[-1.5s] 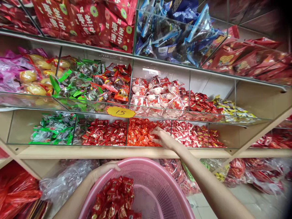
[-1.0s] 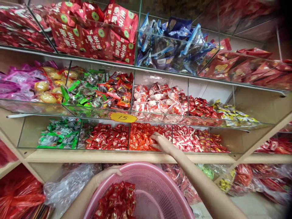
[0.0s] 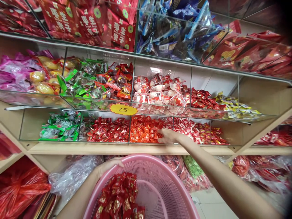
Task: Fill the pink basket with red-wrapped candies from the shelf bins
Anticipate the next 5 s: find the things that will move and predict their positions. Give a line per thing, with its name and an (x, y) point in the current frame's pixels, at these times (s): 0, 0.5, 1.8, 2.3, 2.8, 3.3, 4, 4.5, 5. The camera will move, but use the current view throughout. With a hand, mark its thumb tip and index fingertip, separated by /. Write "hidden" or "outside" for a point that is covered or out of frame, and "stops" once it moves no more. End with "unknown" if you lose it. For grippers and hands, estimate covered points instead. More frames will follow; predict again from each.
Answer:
pink plastic basket: (141, 192) (141, 193) (143, 203) (142, 208) (142, 209) (142, 210) (140, 212) (140, 210) (143, 199)
handful of orange-red candies: hidden (159, 133) (145, 174) (141, 181) (141, 181) (141, 188) (140, 188) (142, 189) (142, 192)
right hand: (159, 140)/(159, 139) (159, 142)/(160, 140) (149, 179)/(147, 177) (147, 181)/(143, 179) (146, 184)/(143, 181) (149, 191)/(143, 186) (148, 190)/(142, 184) (146, 201)/(142, 193) (145, 127)/(150, 127)

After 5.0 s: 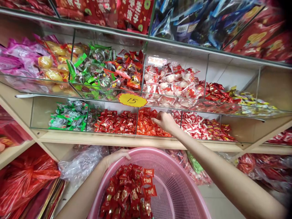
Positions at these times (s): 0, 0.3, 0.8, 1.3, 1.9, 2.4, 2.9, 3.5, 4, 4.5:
pink plastic basket: (150, 189) (148, 185) (149, 185) (149, 187) (149, 192) (150, 193) (150, 195) (150, 197) (150, 196) (150, 194)
handful of orange-red candies: hidden hidden hidden hidden hidden (157, 127) (149, 170) stops
right hand: (153, 119)/(157, 120) (149, 122)/(154, 120) (153, 128)/(159, 124) (152, 131)/(155, 123) (153, 131)/(157, 127) (155, 128)/(160, 130) (152, 175)/(152, 170) (151, 173)/(151, 171) (149, 191)/(148, 182) (152, 127)/(149, 125)

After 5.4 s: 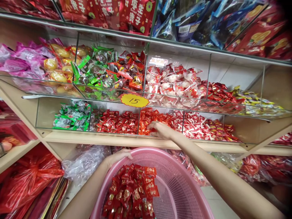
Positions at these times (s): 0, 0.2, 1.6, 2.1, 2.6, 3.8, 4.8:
pink plastic basket: (151, 189) (151, 187) (152, 192) (152, 194) (152, 196) (148, 181) (148, 178)
handful of orange-red candies: hidden hidden (154, 127) (153, 149) (151, 175) (148, 169) (148, 168)
right hand: (150, 134)/(147, 130) (150, 134)/(147, 131) (154, 134)/(153, 131) unknown

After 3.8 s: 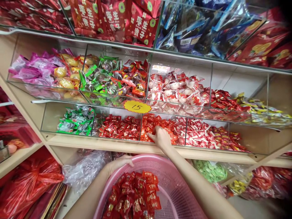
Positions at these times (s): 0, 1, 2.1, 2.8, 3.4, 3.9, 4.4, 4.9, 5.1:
pink plastic basket: (150, 192) (149, 188) (149, 190) (149, 194) (150, 202) (151, 208) (149, 209) (150, 212) (150, 212)
handful of orange-red candies: hidden (171, 126) (168, 129) (165, 128) (167, 126) (162, 188) (160, 184) stops
right hand: (149, 133)/(155, 133) (169, 126)/(172, 125) (164, 128)/(166, 127) (162, 129)/(166, 128) (163, 130)/(165, 122) (170, 194)/(166, 187) (167, 183)/(161, 179) stops

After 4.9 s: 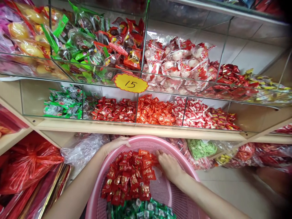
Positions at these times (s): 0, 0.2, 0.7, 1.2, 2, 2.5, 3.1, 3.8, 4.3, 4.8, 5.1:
pink plastic basket: (145, 183) (145, 184) (146, 183) (147, 185) (148, 178) (148, 175) stops
handful of orange-red candies: (155, 160) (156, 160) (158, 162) (159, 170) stops
right hand: (162, 159)/(157, 154) (163, 160)/(158, 155) (163, 167)/(160, 157) (167, 171)/(160, 167) (169, 118)/(166, 116) (166, 120)/(166, 119) (161, 116)/(162, 116) (167, 118)/(163, 115) (165, 120)/(162, 115) (163, 120)/(163, 118) (164, 118)/(164, 116)

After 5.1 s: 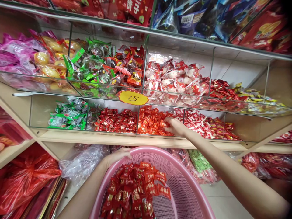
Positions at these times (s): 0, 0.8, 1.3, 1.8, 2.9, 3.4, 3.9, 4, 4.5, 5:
pink plastic basket: (151, 188) (151, 189) (151, 192) (151, 193) (149, 197) (149, 197) (150, 198) (149, 198) (149, 198) (151, 194)
handful of orange-red candies: (162, 184) (162, 184) (162, 185) (162, 185) (163, 187) (163, 188) (163, 190) (163, 191) (163, 190) (163, 189)
handful of orange-red candies: hidden hidden hidden (165, 128) (156, 170) (156, 170) (157, 174) (158, 179) (158, 179) (160, 179)
right hand: (164, 128)/(165, 126) (161, 136)/(168, 133) (161, 135)/(167, 133) (162, 136)/(168, 132) (162, 169)/(156, 162) (159, 174)/(155, 167) (158, 180)/(154, 171) (163, 184)/(159, 175) (166, 190)/(157, 170) (167, 129)/(165, 127)

